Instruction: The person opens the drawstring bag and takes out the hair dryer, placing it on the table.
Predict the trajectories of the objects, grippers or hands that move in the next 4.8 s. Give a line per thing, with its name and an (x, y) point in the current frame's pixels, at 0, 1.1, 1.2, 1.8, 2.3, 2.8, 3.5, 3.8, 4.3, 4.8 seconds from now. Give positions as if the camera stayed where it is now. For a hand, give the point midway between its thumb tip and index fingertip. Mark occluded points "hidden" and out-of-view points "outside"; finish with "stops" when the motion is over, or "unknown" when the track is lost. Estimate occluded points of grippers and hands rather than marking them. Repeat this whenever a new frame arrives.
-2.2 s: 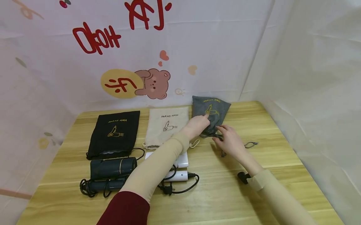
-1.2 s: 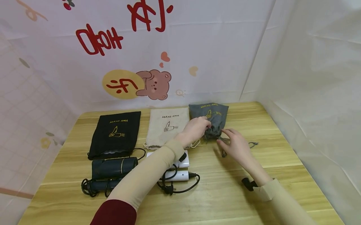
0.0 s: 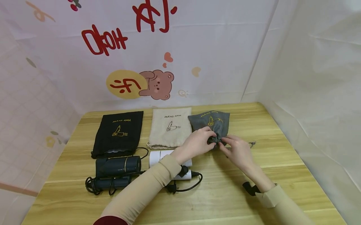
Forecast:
left hand: (216, 140) (217, 142) (217, 143) (216, 140) (216, 139) (213, 136) (212, 134) (215, 133) (215, 133) (208, 129)
right hand: (222, 142) (221, 142) (221, 143) (222, 146) (220, 146) (222, 148) (224, 150) (224, 151) (226, 150) (232, 150)

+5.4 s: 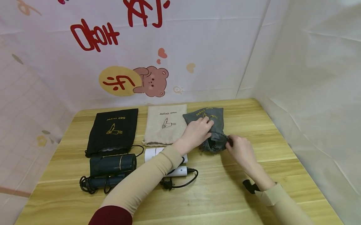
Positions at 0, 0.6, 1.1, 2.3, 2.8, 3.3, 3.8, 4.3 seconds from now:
left hand: (212, 129) (205, 127) (205, 130) (208, 133) (210, 130) (209, 132) (203, 122) (204, 127)
right hand: (229, 143) (233, 144) (231, 141) (233, 142) (229, 144) (221, 145) (220, 146) (215, 143)

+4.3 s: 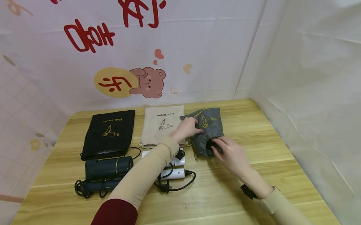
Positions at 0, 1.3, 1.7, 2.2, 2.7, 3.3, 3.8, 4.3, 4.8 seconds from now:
left hand: (202, 129) (195, 123) (193, 124) (192, 124) (193, 121) (201, 124) (202, 122) (202, 121) (203, 124)

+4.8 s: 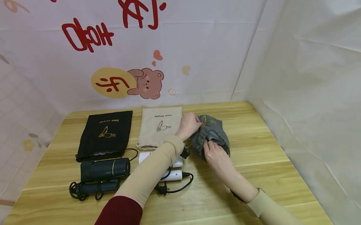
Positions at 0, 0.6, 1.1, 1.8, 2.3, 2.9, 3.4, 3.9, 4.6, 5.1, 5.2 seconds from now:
gray drawstring bag: (210, 132) (211, 134) (209, 139) (209, 137) (211, 134) (210, 142) (211, 143) (210, 140) stops
white hair dryer with nozzle: (212, 141) (209, 141) (210, 150) (211, 146) (212, 142) hidden hidden (220, 147) (221, 151) (219, 151) (220, 148)
left hand: (201, 126) (202, 125) (208, 127) (203, 122) (201, 121) (212, 127) (211, 128) (208, 125) (205, 133) (207, 130) (206, 128)
right hand: (207, 145) (205, 153) (203, 158) (206, 150) (208, 153) (211, 162) (212, 162) (215, 158) (216, 162) (214, 161) (215, 158)

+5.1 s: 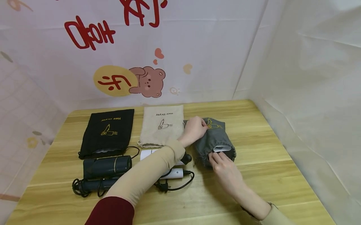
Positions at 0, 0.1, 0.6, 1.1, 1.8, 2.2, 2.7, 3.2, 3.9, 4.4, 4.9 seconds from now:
gray drawstring bag: (212, 138) (211, 137) (211, 131) (214, 139) (215, 137) (214, 135) (215, 134) (215, 134) (216, 133) (214, 130) (212, 131)
white hair dryer with nozzle: (221, 148) (222, 146) (221, 145) (226, 154) (228, 151) (228, 148) stops
left hand: (208, 128) (208, 126) (207, 120) (209, 136) (208, 130) (207, 129) (208, 127) (206, 124) (211, 125) (206, 123) (206, 139)
right hand: (215, 158) (216, 156) (219, 157) (224, 161) (223, 160) (224, 157) (225, 160) (226, 162) (222, 161) (227, 163) (227, 162)

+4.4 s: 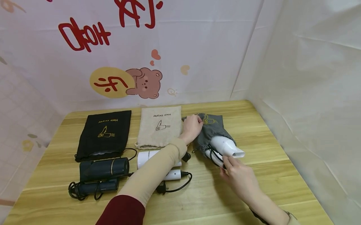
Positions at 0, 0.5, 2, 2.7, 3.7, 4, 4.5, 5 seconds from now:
gray drawstring bag: (212, 131) (209, 131) (207, 123) (210, 121) (213, 123) stops
white hair dryer with nozzle: (223, 149) (223, 150) (226, 146) (225, 150) (219, 161) (219, 161) (219, 163) (219, 164)
left hand: (204, 124) (204, 139) (199, 136) (198, 125) (201, 128) stops
right hand: (225, 164) (225, 163) (238, 159) (242, 164) (239, 172) (240, 172) (240, 173) (240, 176)

